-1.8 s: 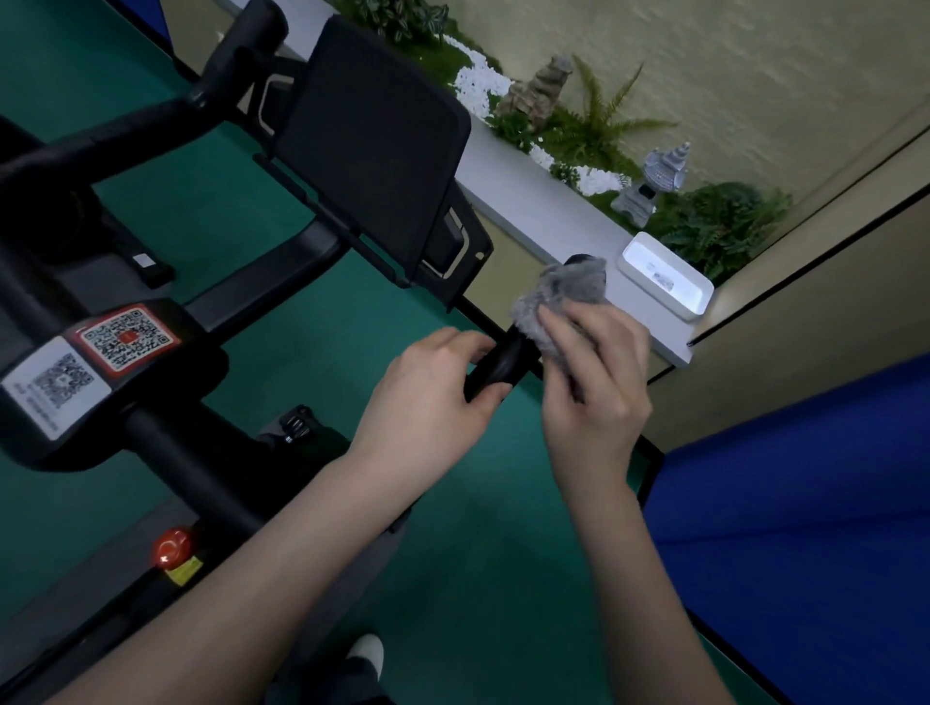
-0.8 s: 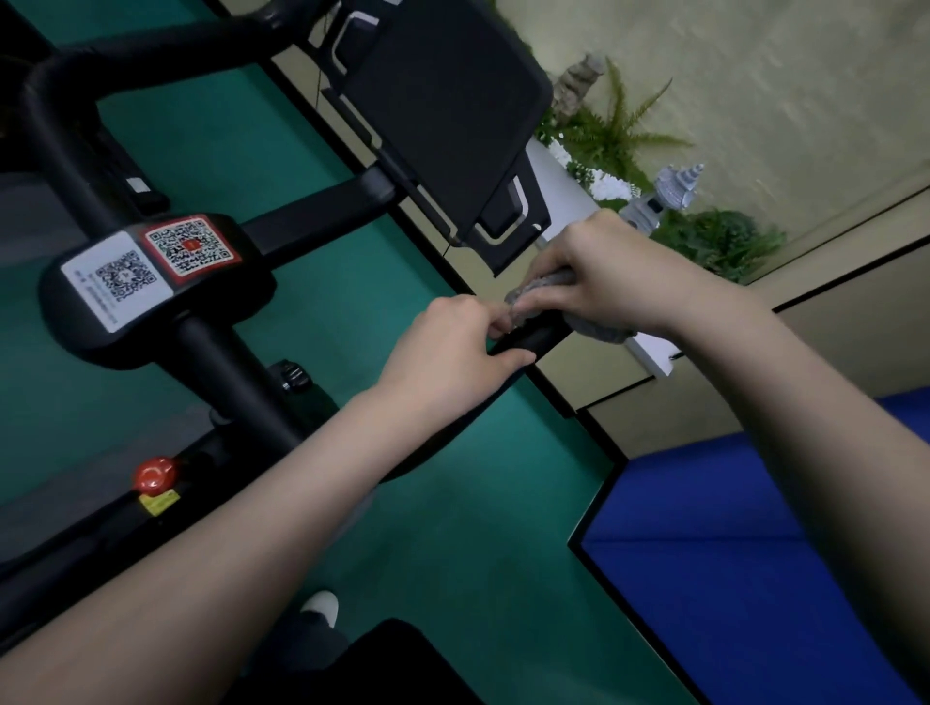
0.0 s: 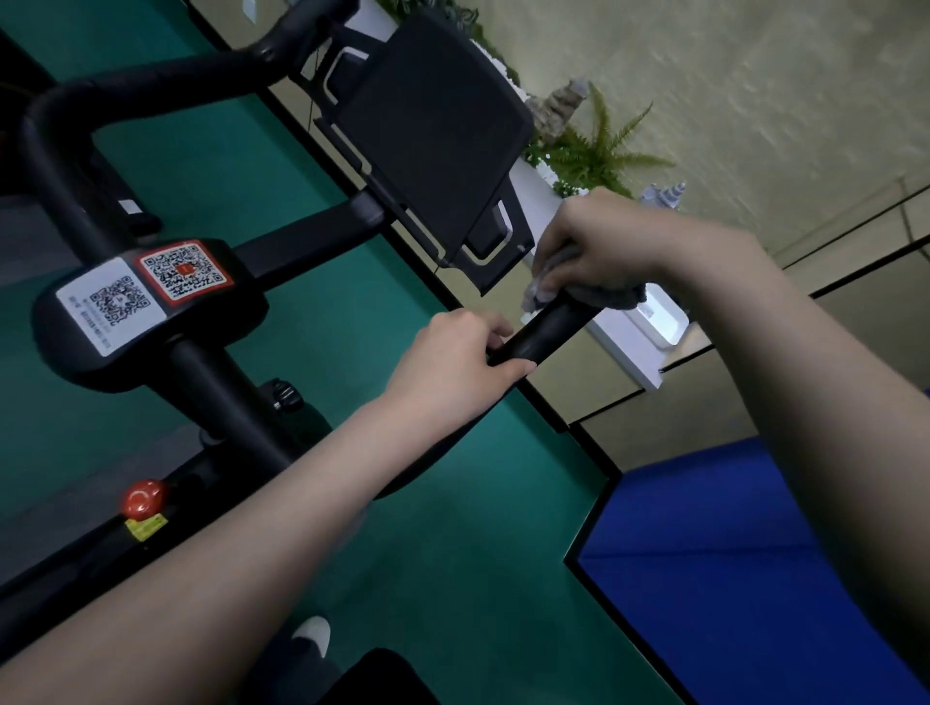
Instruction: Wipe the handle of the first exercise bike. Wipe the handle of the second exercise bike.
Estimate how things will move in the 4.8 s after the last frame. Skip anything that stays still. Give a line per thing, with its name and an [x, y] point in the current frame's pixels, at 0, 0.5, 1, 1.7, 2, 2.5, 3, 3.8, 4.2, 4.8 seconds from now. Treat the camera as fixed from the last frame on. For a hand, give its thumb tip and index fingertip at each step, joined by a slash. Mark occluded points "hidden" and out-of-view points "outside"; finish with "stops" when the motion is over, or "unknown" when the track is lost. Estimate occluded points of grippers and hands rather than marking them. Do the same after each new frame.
gray cleaning cloth: [578, 282] [620, 257] [621, 284] [557, 365] [534, 389] [553, 435] [568, 609] outside outside [770, 624]
left hand: [534, 360]/[513, 329] [536, 356]/[527, 324] [532, 356]/[521, 321] [531, 357]/[530, 327] [534, 358]/[530, 329] [515, 385]/[515, 334] [551, 521]/[568, 464] outside/[595, 700] outside/[607, 681] [655, 541]/[645, 510]
right hand: [544, 288]/[538, 283] [576, 264]/[568, 261] [629, 266]/[622, 253] [571, 350]/[579, 327] [546, 376]/[551, 353] [569, 430]/[571, 407] [586, 603]/[596, 573] outside outside [781, 620]/[780, 602]

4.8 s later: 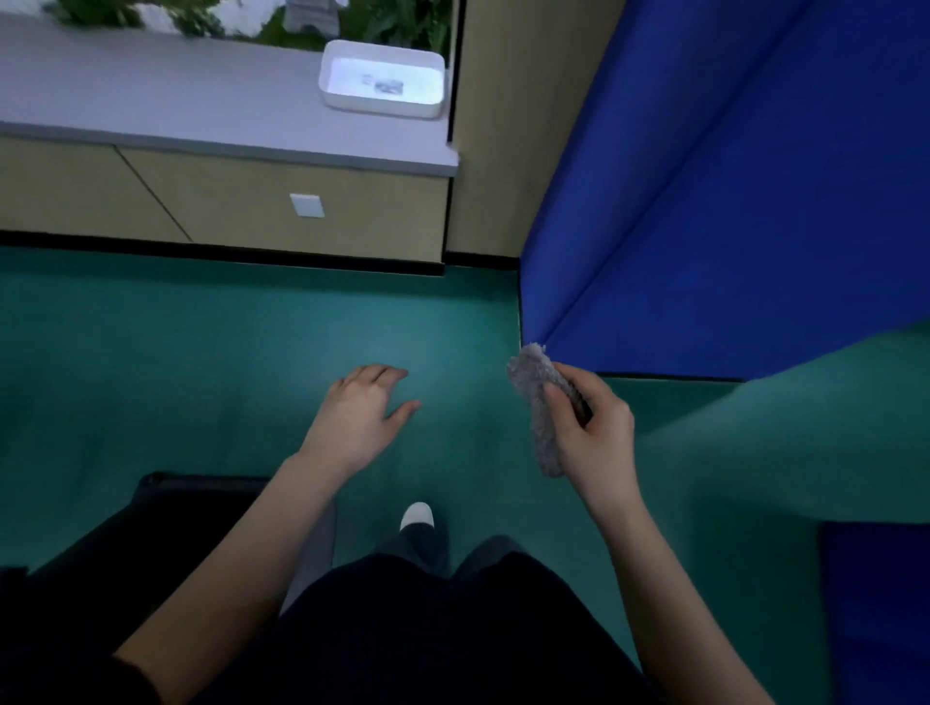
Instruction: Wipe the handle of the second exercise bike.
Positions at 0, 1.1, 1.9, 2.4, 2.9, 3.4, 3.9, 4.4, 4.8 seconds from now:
gray cleaning cloth: [541, 400] [451, 138] [185, 34] outside outside outside outside outside outside
left hand: [415, 399]/[401, 368] [345, 207]/[315, 213] [117, 126]/[95, 144] outside outside outside outside outside outside
right hand: [548, 386]/[541, 367] [450, 129]/[439, 120] [179, 25]/[161, 14] outside outside outside outside outside outside

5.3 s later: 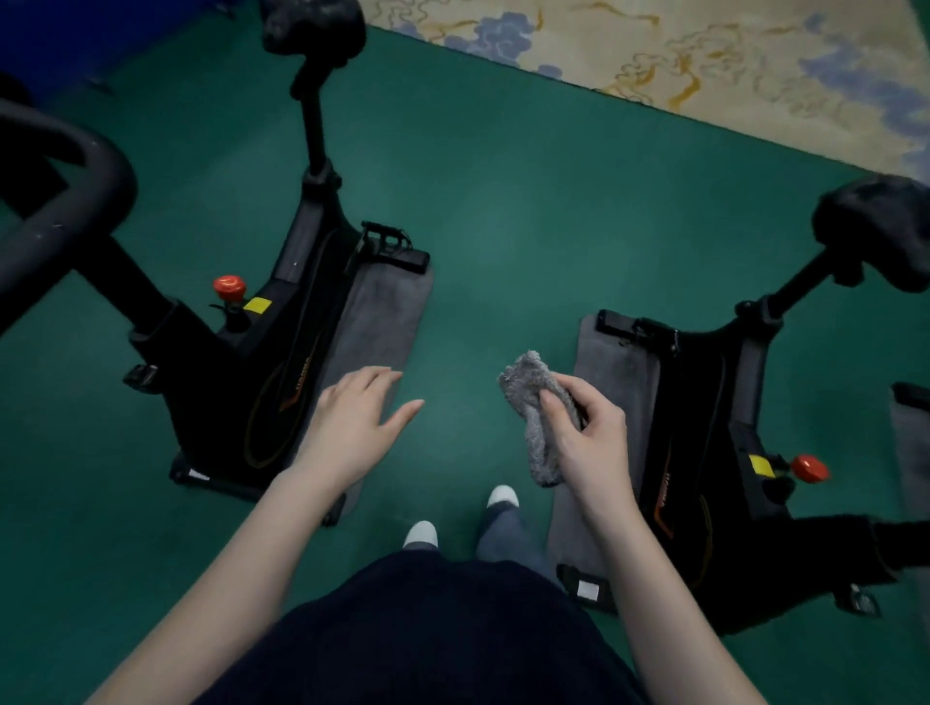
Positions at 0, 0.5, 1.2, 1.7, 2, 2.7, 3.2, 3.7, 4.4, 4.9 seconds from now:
gray cleaning cloth: [535, 408] [548, 253] [456, 174] [317, 156] [259, 142] outside outside outside outside outside
left hand: [416, 400]/[398, 369] [434, 285]/[400, 273] [369, 261]/[331, 266] [269, 269]/[232, 287] [239, 303]/[205, 331] [199, 309]/[180, 361] [35, 367]/outside outside outside outside
right hand: [544, 394]/[537, 381] [550, 239]/[538, 231] [453, 164]/[440, 159] [309, 147]/[292, 146] [246, 133]/[229, 133] outside outside outside outside outside

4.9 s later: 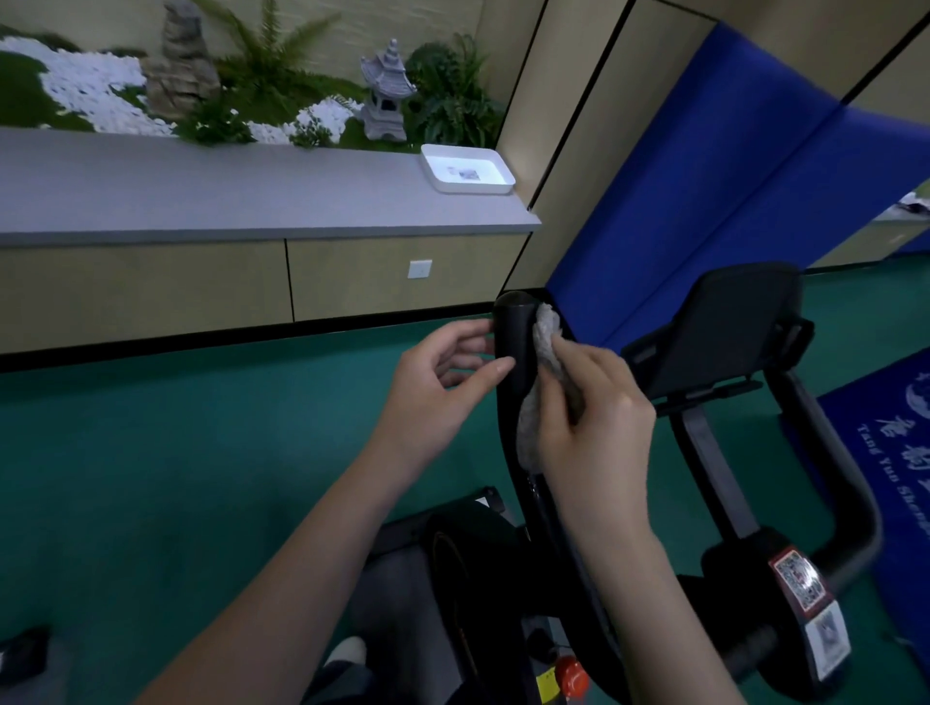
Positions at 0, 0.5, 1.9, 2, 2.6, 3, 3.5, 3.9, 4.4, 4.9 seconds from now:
gray cleaning cloth: [541, 378] [517, 335] [574, 313] [534, 333] [539, 351] [537, 389] [559, 450] [575, 497] [558, 481] [546, 479]
left hand: [504, 362]/[498, 325] [499, 393]/[504, 371] [520, 434]/[509, 405] [520, 438]/[508, 408] [515, 442]/[507, 408] [511, 443]/[504, 408] [483, 402]/[476, 364] [541, 394]/[541, 388] [548, 380]/[539, 382] [553, 372]/[533, 380]
right hand: [554, 372]/[556, 334] [535, 367]/[513, 346] [594, 288]/[571, 268] [555, 307]/[539, 273] [551, 333]/[520, 301] [539, 361]/[503, 344] [562, 432]/[551, 419] [572, 467]/[563, 456] [557, 478]/[545, 449] [546, 503]/[525, 479]

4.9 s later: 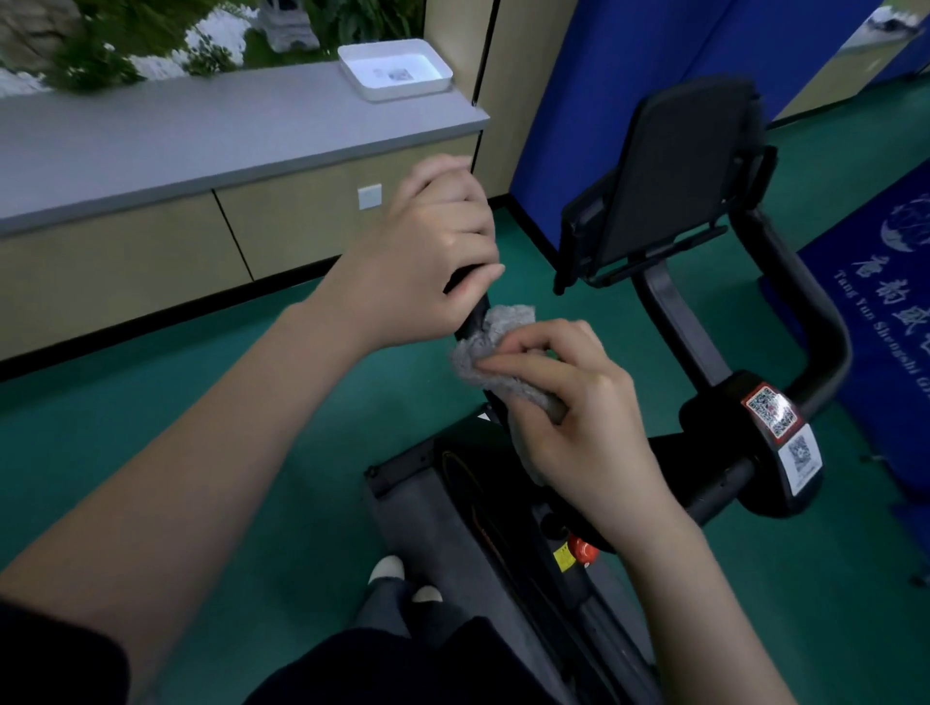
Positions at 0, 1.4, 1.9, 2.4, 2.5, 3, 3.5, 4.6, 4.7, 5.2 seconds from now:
gray cleaning cloth: [504, 363] [550, 400] [525, 411] [513, 374] [502, 342] [536, 404] [584, 471] [566, 424] [579, 439] [615, 484]
left hand: [494, 250]/[476, 265] [503, 271]/[484, 284] [496, 278]/[484, 282] [487, 268]/[486, 279] [488, 269]/[485, 278] [512, 299]/[503, 303] [519, 354]/[514, 351] [518, 354]/[511, 353] [517, 354]/[510, 352] [549, 403]/[539, 399]
right hand: [509, 388]/[481, 368] [550, 381]/[553, 361] [512, 423]/[535, 422] [502, 391]/[525, 376] [493, 366]/[512, 348] [533, 428]/[551, 403] [614, 474]/[617, 449] [540, 396]/[524, 397] [552, 412]/[538, 419] [585, 451]/[587, 467]

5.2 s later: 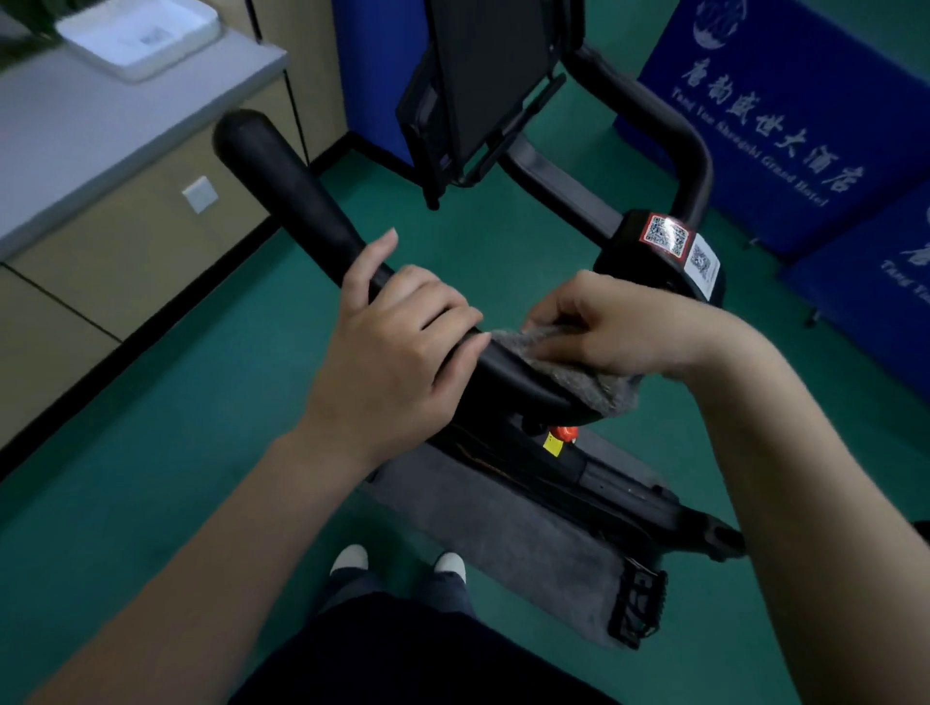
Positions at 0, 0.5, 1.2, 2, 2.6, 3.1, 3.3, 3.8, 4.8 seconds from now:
gray cleaning cloth: [567, 366] [574, 384] [638, 383] [657, 356] [574, 374] [669, 354] [648, 407] [558, 445] [568, 448]
left hand: [477, 322]/[467, 323] [479, 321]/[466, 323] [482, 321]/[474, 326] [525, 342]/[512, 346] [513, 339]/[502, 344] [510, 340]/[503, 344] [508, 340]/[500, 341] [504, 338]/[499, 341] [513, 340]/[509, 337]
right hand: [530, 350]/[537, 364] [591, 399]/[585, 370] [644, 391]/[650, 367] [669, 368]/[667, 346] [542, 347]/[533, 349] [685, 370]/[682, 349] [641, 410]/[664, 398] [565, 438]/[597, 443] [577, 440]/[601, 435]

